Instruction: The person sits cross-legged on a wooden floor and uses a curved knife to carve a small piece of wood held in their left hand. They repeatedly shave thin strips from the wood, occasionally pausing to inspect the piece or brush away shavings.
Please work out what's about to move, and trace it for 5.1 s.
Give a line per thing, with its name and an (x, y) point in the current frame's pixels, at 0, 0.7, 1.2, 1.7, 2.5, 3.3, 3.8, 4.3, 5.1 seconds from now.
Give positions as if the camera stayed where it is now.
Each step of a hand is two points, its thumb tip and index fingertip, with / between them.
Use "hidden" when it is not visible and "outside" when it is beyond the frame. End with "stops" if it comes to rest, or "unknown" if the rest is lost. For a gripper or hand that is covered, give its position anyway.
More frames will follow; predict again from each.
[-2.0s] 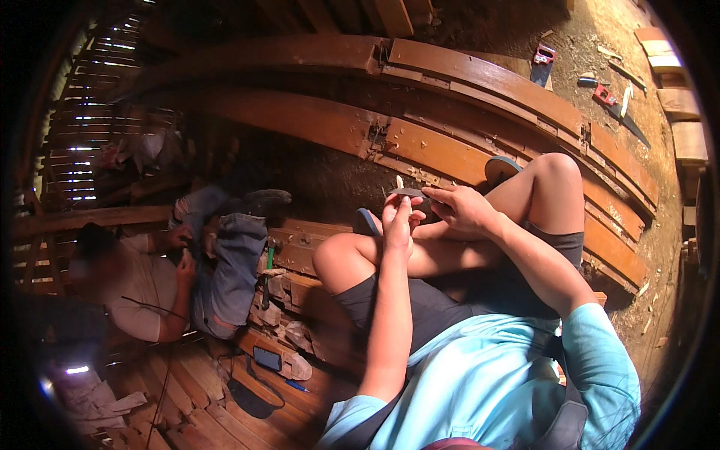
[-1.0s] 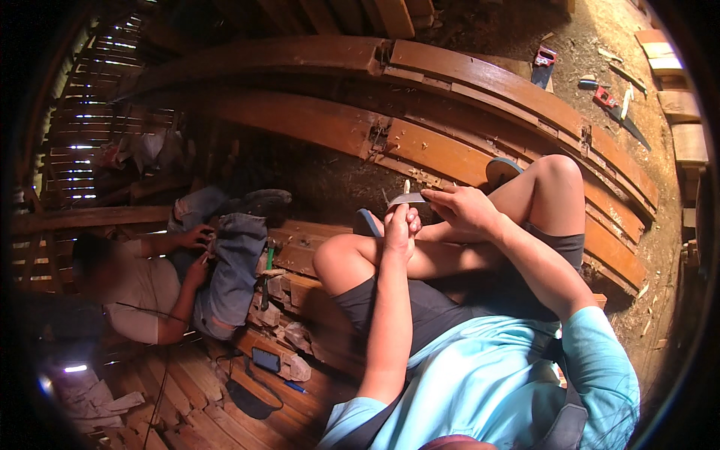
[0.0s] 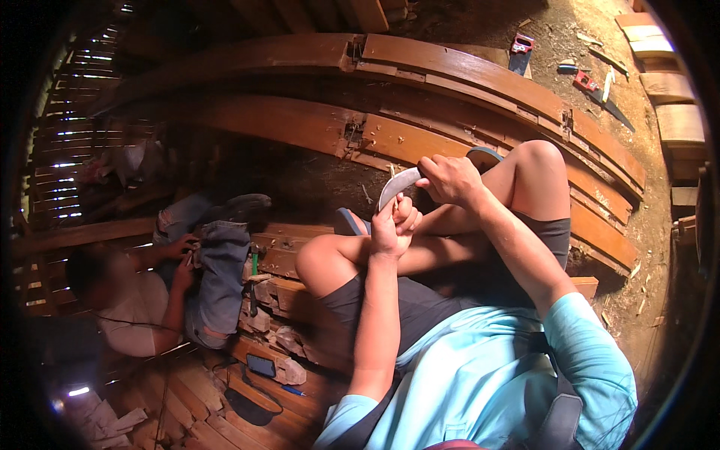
curved knife with wooden handle: (409, 177) (413, 180) (437, 152) (437, 154) (444, 154) (411, 160) (403, 157) (413, 150) (427, 141)
small pale wooden stick: (395, 182) (398, 179) (408, 181) (418, 192) (382, 159) (391, 163) (389, 156) stops
left hand: (392, 193)/(402, 199) (393, 191)/(404, 195) (405, 192)/(411, 185) (412, 197)/(417, 187) (378, 164)/(376, 158) (388, 165)/(388, 164) (384, 163)/(383, 165) stops
right hand: (415, 182)/(429, 170) (421, 189)/(425, 168) (430, 166)/(425, 162) (427, 171)/(426, 167) (438, 162)/(439, 165) (425, 174)/(428, 165) (418, 172)/(422, 164) (418, 166)/(423, 155) (419, 164)/(425, 153)

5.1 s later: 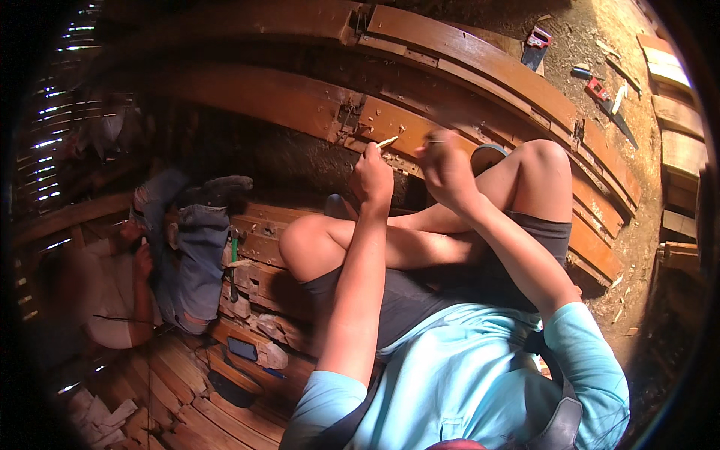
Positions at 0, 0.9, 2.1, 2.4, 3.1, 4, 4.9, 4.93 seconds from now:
curved knife with wooden handle: (434, 137) (399, 157) (395, 139) (407, 149) (398, 145) (396, 153) stops
small pale wooden stick: (386, 143) (383, 146) (381, 141) (381, 143) (378, 147) (374, 146) stops
right hand: (423, 163)/(430, 151) (418, 183)/(425, 173) (409, 169)/(418, 158) (421, 167)/(430, 161) (426, 166)/(431, 161) (414, 175)/(422, 167) (420, 172)/(427, 169) (421, 172)/(428, 169)

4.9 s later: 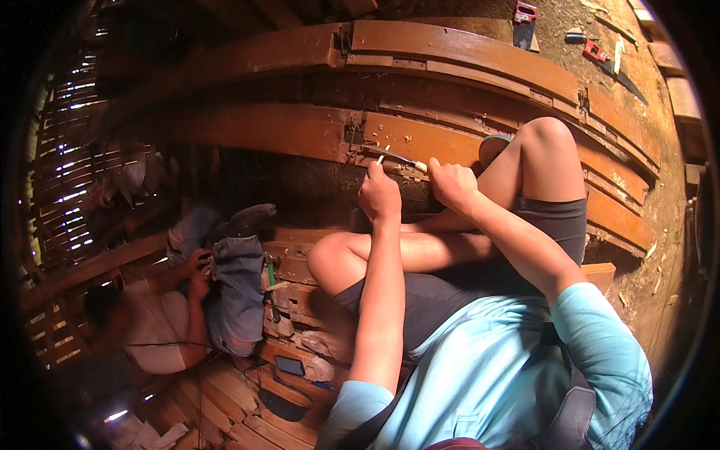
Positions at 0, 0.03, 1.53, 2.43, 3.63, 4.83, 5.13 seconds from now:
curved knife with wooden handle: (405, 161) (404, 160) (400, 157) (383, 163) (381, 170) (397, 157) (423, 126)
left hand: (379, 166)/(378, 166) (379, 166)/(377, 165) (380, 167)/(379, 163) (379, 166)/(376, 165) (377, 170)/(375, 170) (371, 173)/(368, 171) (365, 180)/(367, 179)
right hand: (432, 176)/(439, 171) (433, 175)/(439, 171) (421, 174)/(428, 169) (417, 177)/(423, 171) (418, 178)/(426, 168) (426, 176)/(434, 170) (427, 148)/(437, 152)

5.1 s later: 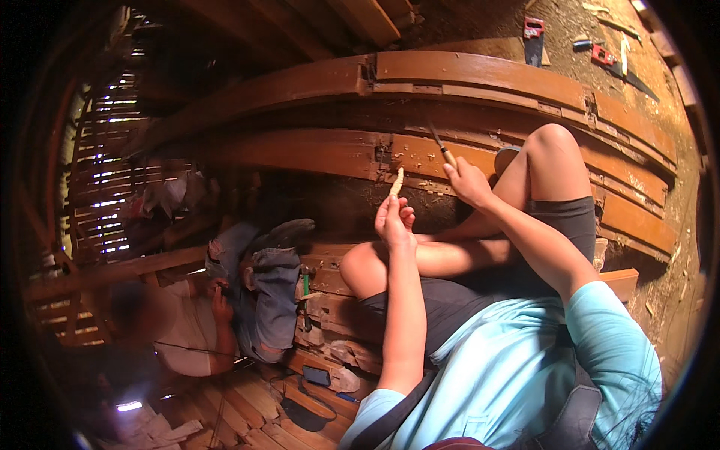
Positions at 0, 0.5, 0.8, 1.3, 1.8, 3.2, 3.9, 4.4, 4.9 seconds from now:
curved knife with wooden handle: (441, 146) (447, 147) (427, 170) (430, 205) (415, 207) (422, 203) (420, 209) (473, 141) (422, 209)
small pale wooden stick: (396, 186) (438, 206) (440, 225) (397, 224) (395, 221) (395, 215) (396, 214) (436, 210) (395, 215)
left hand: (392, 196)/(394, 196) (429, 216)/(433, 213) (434, 228)/(443, 230) (386, 224)/(397, 218) (393, 218)/(400, 226) (393, 217)/(402, 224) (390, 216)/(399, 225) (417, 218)/(428, 229) (384, 219)/(397, 217)
right hand: (446, 166)/(456, 169) (444, 190)/(449, 185) (440, 202)/(451, 197) (457, 212)/(448, 193) (445, 219)/(428, 204) (453, 216)/(431, 206) (452, 226)/(431, 210) (470, 173)/(461, 154) (450, 224)/(433, 208)

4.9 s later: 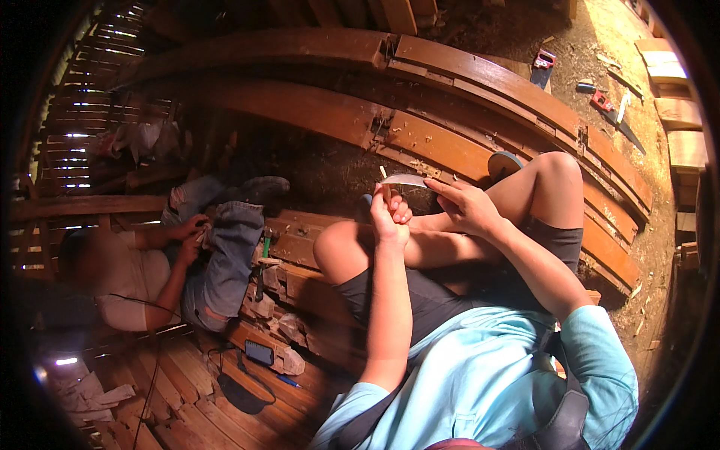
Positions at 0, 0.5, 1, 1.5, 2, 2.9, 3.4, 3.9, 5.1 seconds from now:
small pale wooden stick: (386, 183) (383, 182) (394, 181) (401, 186) (389, 184) (396, 175) (394, 177) (402, 180) (396, 183)
left hand: (374, 185)/(388, 185) (378, 186)/(388, 189) (387, 185)/(397, 188) (396, 187)/(405, 195) (384, 186)/(395, 188) (392, 188)/(398, 183) (392, 190)/(391, 180) (402, 189)/(403, 183) (393, 190)/(399, 191)
right hand: (442, 202)/(430, 182) (442, 206)/(428, 188) (441, 202)/(429, 180) (454, 191)/(444, 172) (446, 195)/(437, 178) (443, 200)/(434, 183) (444, 200)/(434, 182) (445, 200)/(437, 180) (442, 201)/(426, 182)

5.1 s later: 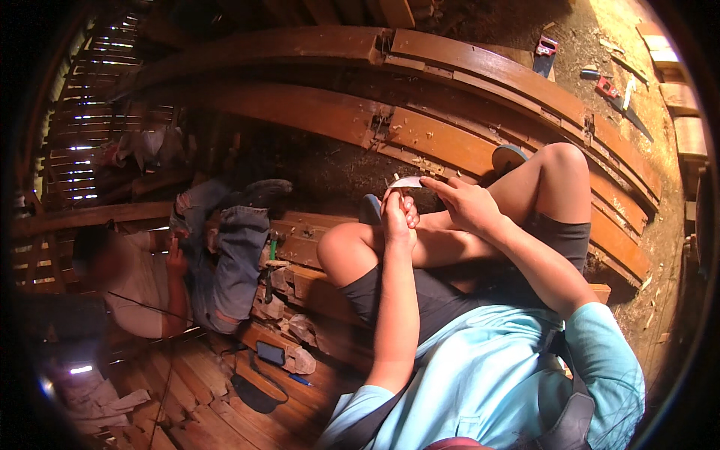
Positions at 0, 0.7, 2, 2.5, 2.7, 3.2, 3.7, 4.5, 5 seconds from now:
curved knife with wooden handle: (416, 182) (413, 180) (432, 177) (429, 180) (429, 181) (430, 180) (474, 111) (433, 184) (431, 181)
small pale wooden stick: (397, 182) (396, 182) (407, 177) (409, 177) (410, 179) (414, 180) (489, 219) (405, 184) (407, 181)
left hand: (395, 189)/(401, 190) (394, 186)/(404, 190) (408, 183)/(416, 189) (410, 185)/(419, 187) (410, 187)/(418, 190) (417, 188)/(425, 192) (473, 218)/(472, 226) (400, 189)/(410, 195) (405, 193)/(415, 196)
right hand: (445, 199)/(428, 181) (435, 203)/(422, 175) (448, 182)/(465, 179) (442, 192)/(452, 184) (440, 188)/(451, 184) (442, 182)/(452, 182) (468, 130)/(476, 141) (446, 190)/(460, 187) (446, 187)/(458, 184)

